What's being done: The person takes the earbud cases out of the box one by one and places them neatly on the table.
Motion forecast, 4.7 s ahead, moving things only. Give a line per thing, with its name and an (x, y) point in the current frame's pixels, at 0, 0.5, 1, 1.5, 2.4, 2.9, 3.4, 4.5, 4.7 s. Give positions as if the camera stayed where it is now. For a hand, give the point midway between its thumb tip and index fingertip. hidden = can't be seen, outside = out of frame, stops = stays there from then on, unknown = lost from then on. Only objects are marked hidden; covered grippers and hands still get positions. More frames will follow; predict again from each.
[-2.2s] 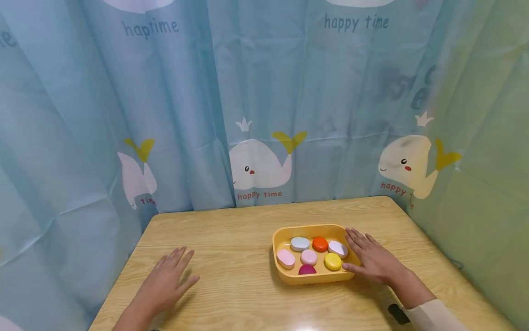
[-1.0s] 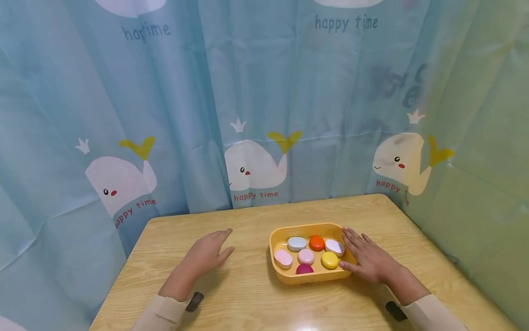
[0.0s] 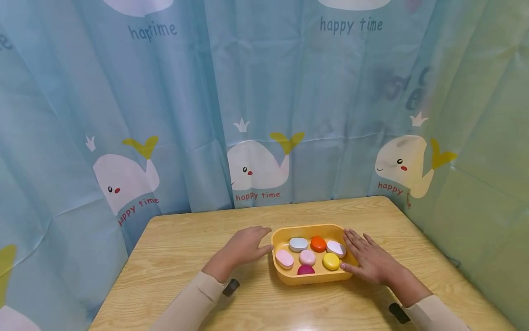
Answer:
light blue oval earbud case: (298, 244) (298, 244) (298, 244) (298, 244) (307, 244) (311, 247) (312, 249) (303, 236) (298, 234)
left hand: (272, 241) (285, 245) (293, 248) (299, 240) (310, 243) (311, 248) (312, 246) (305, 235) (300, 232)

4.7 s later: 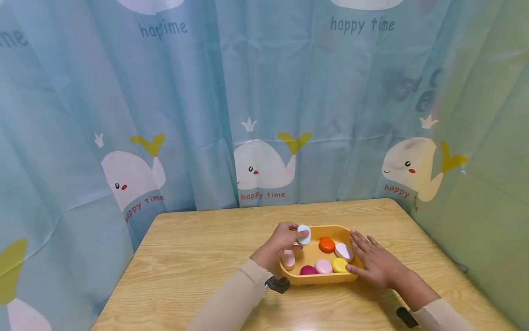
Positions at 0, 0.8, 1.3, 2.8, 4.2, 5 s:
light blue oval earbud case: (303, 234) (277, 231) (262, 239) (252, 246) stops
left hand: (306, 232) (278, 229) (264, 237) (253, 245) (258, 224) (292, 223)

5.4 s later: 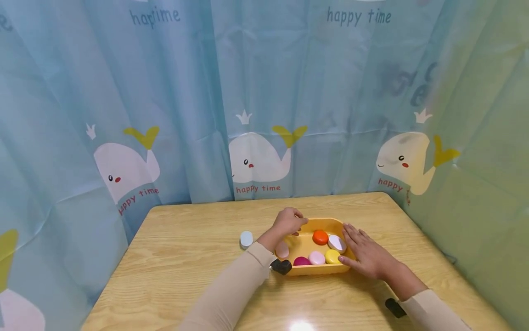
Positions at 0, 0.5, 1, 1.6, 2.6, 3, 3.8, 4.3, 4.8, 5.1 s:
orange round earbud case: (320, 237) (320, 237) (320, 237) (323, 240) (327, 244) (324, 242) (315, 237) (306, 233) (292, 228) (282, 227)
left hand: (306, 221) (314, 224) (320, 233) (324, 237) (326, 244) (324, 239) (318, 236) (308, 233) (293, 227) (284, 226)

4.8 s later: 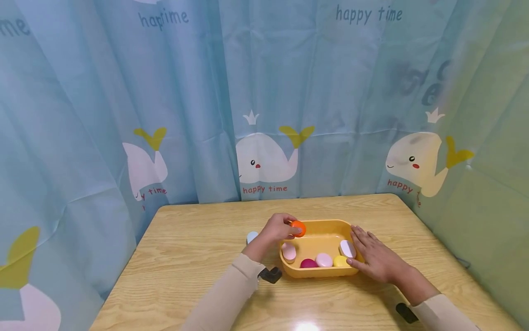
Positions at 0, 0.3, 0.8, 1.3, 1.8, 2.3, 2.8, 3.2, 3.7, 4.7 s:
orange round earbud case: (298, 229) (289, 228) (272, 227) (255, 230) (244, 236) (235, 242) (234, 244) stops
left hand: (300, 228) (291, 227) (274, 225) (256, 229) (243, 235) (235, 241) (233, 242) (232, 242) (231, 239) (264, 226)

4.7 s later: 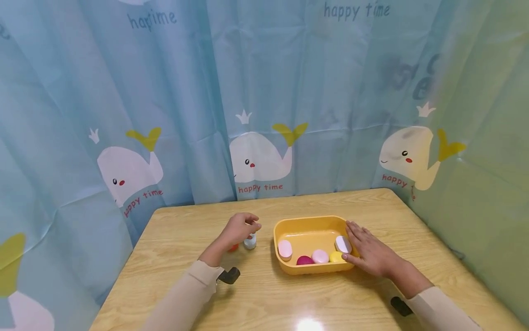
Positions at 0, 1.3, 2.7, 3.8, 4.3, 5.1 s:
white oval earbud case: (343, 245) (343, 245) (343, 245) (343, 243) (338, 240) (325, 232)
left hand: (260, 224) (314, 226) (338, 241) (347, 249) (340, 241) (326, 233)

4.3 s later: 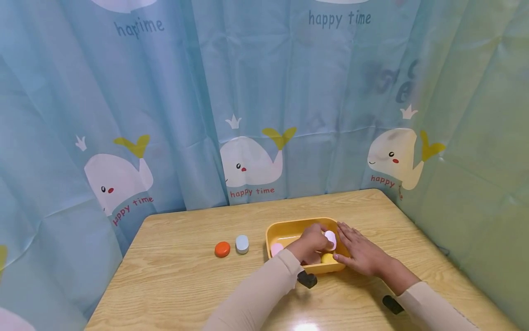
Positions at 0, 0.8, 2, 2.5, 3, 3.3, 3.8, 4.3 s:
white oval earbud case: (330, 240) (316, 233) (293, 223) (277, 224) (259, 226) (250, 229) (231, 231) (216, 236)
left hand: (331, 241) (318, 233) (294, 223) (278, 223) (259, 226) (250, 228) (230, 229) (217, 235)

